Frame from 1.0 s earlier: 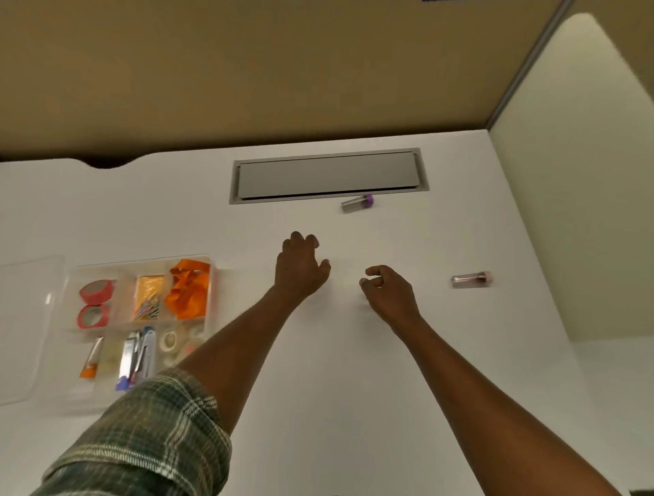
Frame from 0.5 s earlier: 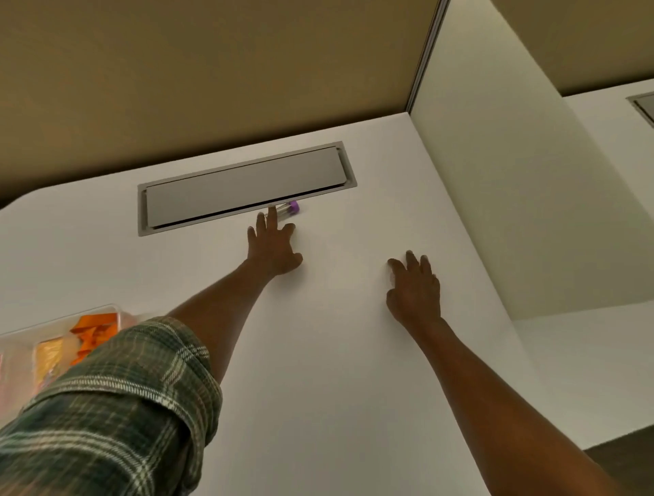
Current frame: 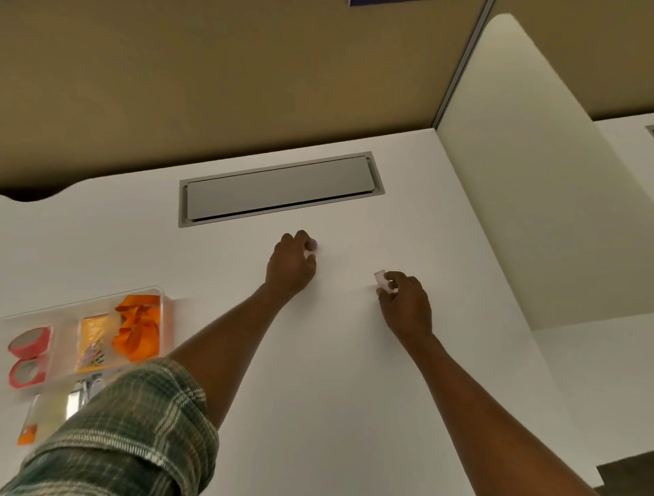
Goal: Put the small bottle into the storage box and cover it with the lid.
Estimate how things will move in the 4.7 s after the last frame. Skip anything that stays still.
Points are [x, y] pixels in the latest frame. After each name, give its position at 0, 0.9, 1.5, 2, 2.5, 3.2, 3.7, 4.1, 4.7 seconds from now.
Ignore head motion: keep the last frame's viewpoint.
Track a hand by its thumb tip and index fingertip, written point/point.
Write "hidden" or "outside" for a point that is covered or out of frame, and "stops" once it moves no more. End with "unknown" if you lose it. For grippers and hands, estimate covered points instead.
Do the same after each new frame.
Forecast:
small clear bottle with purple cap: [309, 246] [39, 412] [20, 420] [6, 426] stops
small clear bottle with pink cap: [385, 281] [20, 399] [11, 438] [6, 465] stops
clear plastic box lid: outside outside outside outside outside outside outside outside [118, 350]
left hand: [310, 258]/[312, 249] outside/[10, 392] outside outside outside outside outside outside outside
right hand: [382, 291]/[386, 277] [9, 406]/[31, 393] outside/[22, 395] [11, 392]/[44, 374] [57, 365]/[76, 327] [102, 354]/[146, 318] [39, 341]/[89, 302] [39, 298]/[65, 306] [137, 388]/[151, 367]

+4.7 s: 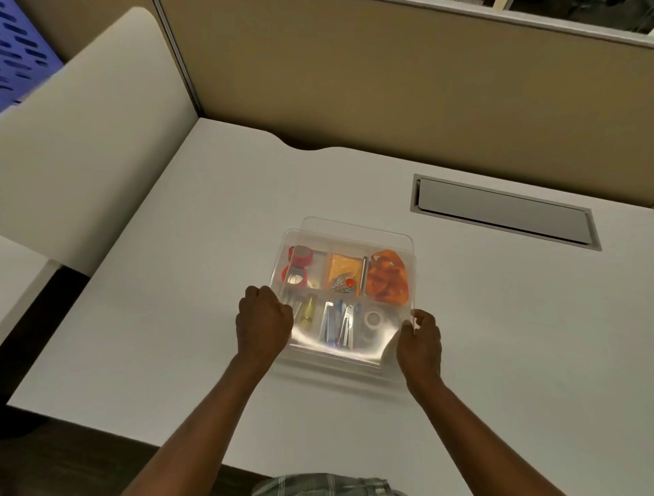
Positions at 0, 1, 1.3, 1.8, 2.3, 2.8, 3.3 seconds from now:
clear plastic box lid: [347, 289] [342, 274] [339, 307] [339, 298] stops
left hand: [277, 308]/[272, 309] [277, 254]/[245, 243] [279, 253]/[283, 263] [281, 250]/[275, 250] [280, 249]/[279, 257] [282, 258]/[275, 266] [256, 332]/[265, 320]
right hand: [408, 326]/[412, 314] [419, 243]/[409, 231] [406, 241]/[406, 235] [414, 286]/[418, 276] [418, 282]/[412, 283] [414, 286]/[411, 293] [406, 352]/[404, 327]

